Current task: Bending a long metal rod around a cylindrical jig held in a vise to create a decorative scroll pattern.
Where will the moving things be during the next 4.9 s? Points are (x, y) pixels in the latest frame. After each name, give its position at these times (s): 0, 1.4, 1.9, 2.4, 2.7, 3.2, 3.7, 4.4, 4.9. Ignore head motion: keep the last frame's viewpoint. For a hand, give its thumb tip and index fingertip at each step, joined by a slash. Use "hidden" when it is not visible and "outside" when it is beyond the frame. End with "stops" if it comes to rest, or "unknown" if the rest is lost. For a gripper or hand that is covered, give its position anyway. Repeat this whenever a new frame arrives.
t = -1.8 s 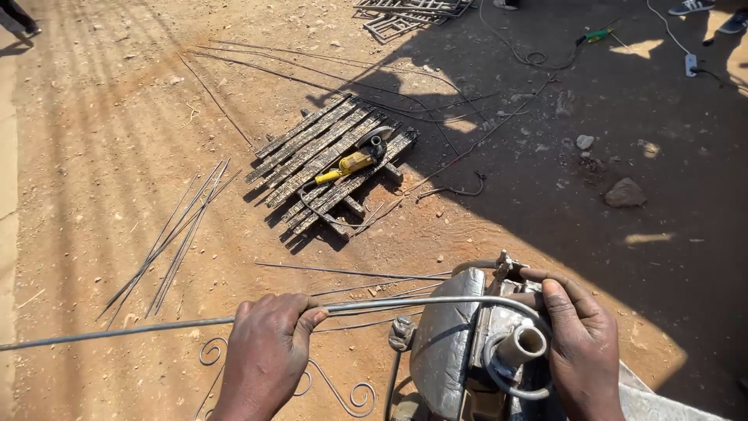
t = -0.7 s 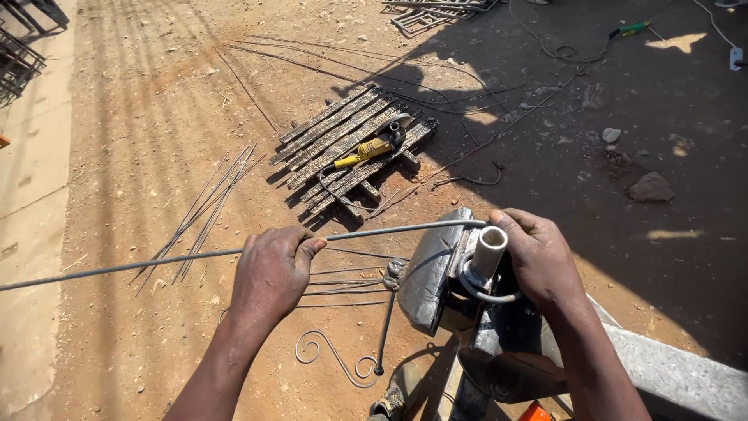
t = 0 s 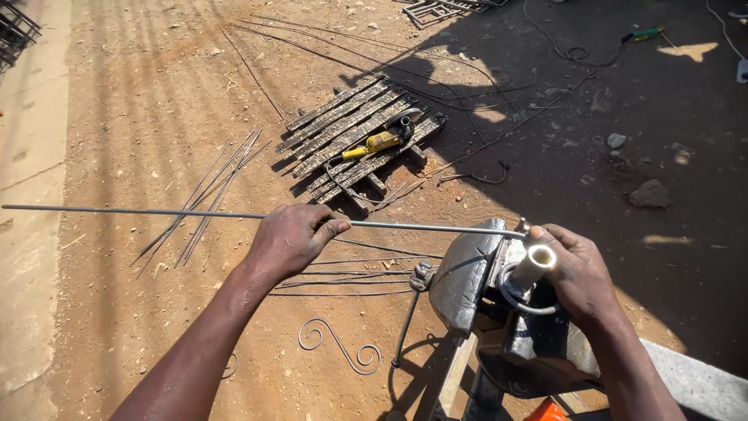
long metal rod with scrolled end: (392, 226) (397, 281) (391, 279) (394, 287) (406, 307) (437, 339) (439, 344) (472, 363) (465, 364)
left hand: (346, 225)/(323, 233) (265, 344)/(262, 354) (256, 343)/(246, 358) (248, 374)/(245, 395) outside outside outside outside outside
right hand: (531, 229)/(524, 251) (592, 221)/(532, 238) (579, 229)/(529, 226) (573, 234)/(531, 236) (584, 231)/(538, 232) (585, 234)/(539, 239) (587, 229)/(532, 234) (580, 225)/(520, 233) (576, 232)/(528, 234)

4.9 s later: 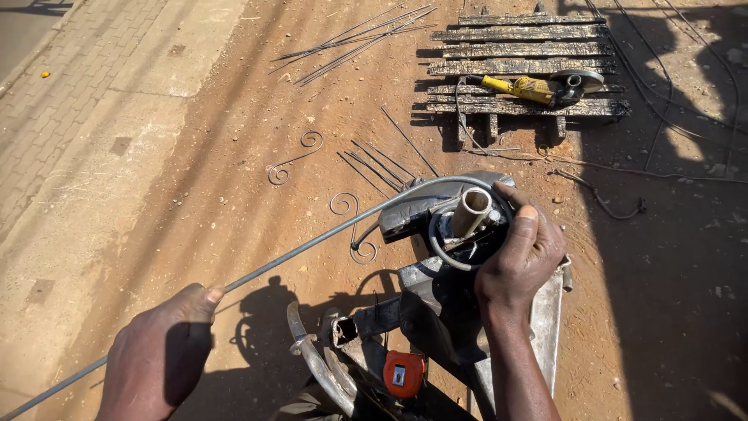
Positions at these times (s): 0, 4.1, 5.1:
long metal rod with scrolled end: (339, 228) (267, 270) (299, 233)
left hand: (210, 293)/(196, 335) (168, 255)/(192, 290) (216, 258)/(204, 266)
right hand: (532, 212)/(496, 189) (676, 208)/(660, 212) (484, 185)/(473, 192)

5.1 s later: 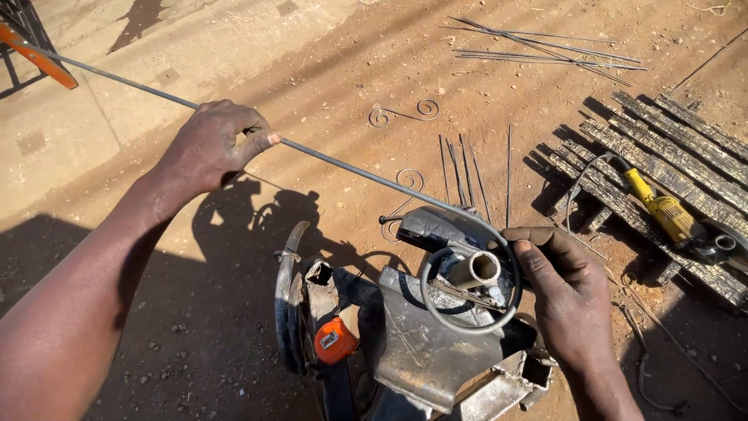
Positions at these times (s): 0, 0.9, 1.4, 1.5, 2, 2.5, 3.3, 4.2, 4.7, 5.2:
long metal rod with scrolled end: (345, 165) (336, 202) (332, 240) (332, 248) (332, 263) (338, 272) (330, 293) (342, 285) (290, 278) (255, 274)
left hand: (277, 137)/(267, 136) (260, 190)/(216, 221) (245, 260)/(228, 282) (247, 279)/(217, 314) (248, 312)/(218, 356) (251, 333)/(217, 376) (269, 352)/(240, 405) (257, 358)/(220, 388) unknown
right hand: (520, 245)/(507, 243) (496, 230)/(488, 228) (497, 228)/(486, 224) (496, 228)/(486, 221) (486, 222)/(469, 217) (467, 227)/(446, 225) (426, 228)/(428, 242) (467, 206)/(454, 212) (554, 277)/(519, 273) (547, 280)/(519, 273)

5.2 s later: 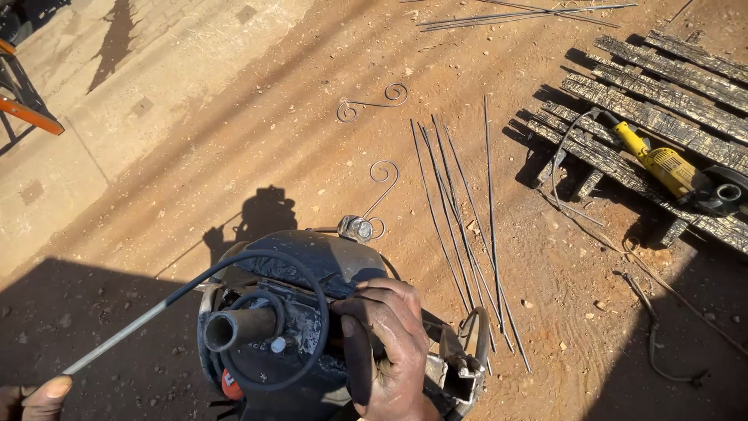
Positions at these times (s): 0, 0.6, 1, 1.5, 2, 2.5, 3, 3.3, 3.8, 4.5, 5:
long metal rod with scrolled end: (152, 313) (129, 324) (104, 339) (174, 317) (196, 342) (211, 338) (161, 326) (120, 340) (107, 344) (125, 347) (142, 376)
left hand: (66, 370)/(50, 402) (79, 358)/(77, 399) (89, 356)/(78, 388) (92, 380)/(76, 417) outside outside (79, 408)/outside (78, 392)/(76, 407) (48, 407)/outside outside outside
right hand: (348, 317)/(336, 307) (355, 311)/(348, 307) (228, 392)/(258, 299) (248, 310)/(265, 307) (252, 312)/(267, 309) (249, 302)/(270, 307) (214, 391)/(280, 284) (232, 396)/(303, 284) (224, 403)/(307, 279) (257, 377)/(335, 280) (259, 382)/(304, 279)

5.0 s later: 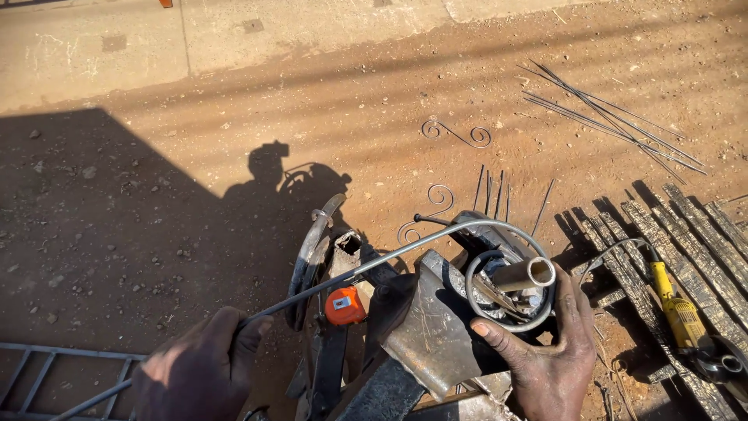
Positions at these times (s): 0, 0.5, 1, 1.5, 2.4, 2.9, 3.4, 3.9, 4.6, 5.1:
long metal rod with scrolled end: (362, 269) (361, 303) (352, 289) (356, 240) (219, 326) outside (91, 372) (278, 288) (417, 147) (412, 161)
left hand: (265, 320)/(233, 346) (276, 394)/(264, 385) (266, 340)/(244, 373) (265, 263)/(247, 277) outside/(104, 414) outside outside (163, 318)/(136, 345) (308, 103)/(298, 110) (329, 119)/(315, 125)
right hand: (476, 321)/(547, 263) (480, 329)/(544, 264) (478, 324)/(554, 262) (477, 320)/(567, 260) (474, 312)/(549, 256) (476, 280)/(473, 280) (476, 306)/(542, 252) (550, 352)/(547, 316) (560, 335)/(534, 316) (520, 319)/(489, 312)

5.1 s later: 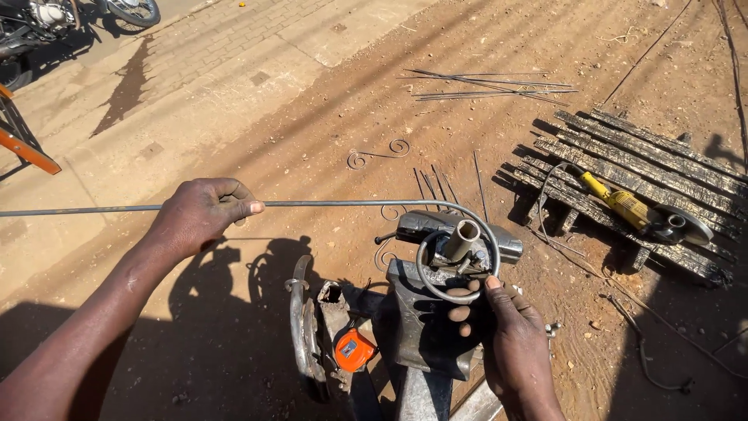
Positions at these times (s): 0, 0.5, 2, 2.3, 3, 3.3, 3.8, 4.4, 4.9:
long metal rod with scrolled end: (345, 203) (317, 206) (310, 227) (311, 242) (316, 266) (318, 278) (327, 292) (338, 308) (336, 303)
left hand: (262, 205)/(252, 215) (224, 211)/(213, 225) (211, 247)/(199, 277) (214, 280)/(205, 310) (212, 320)/(214, 340) (214, 352)/(223, 379) (242, 392)/(235, 417) (263, 420)/outside (247, 417)/(246, 418)
right hand: (492, 278)/(468, 287) (494, 277)/(474, 287) (425, 212)/(430, 215) (426, 218)/(430, 216) (424, 222)/(430, 222) (422, 223)/(432, 221) (424, 220)/(424, 215) stops

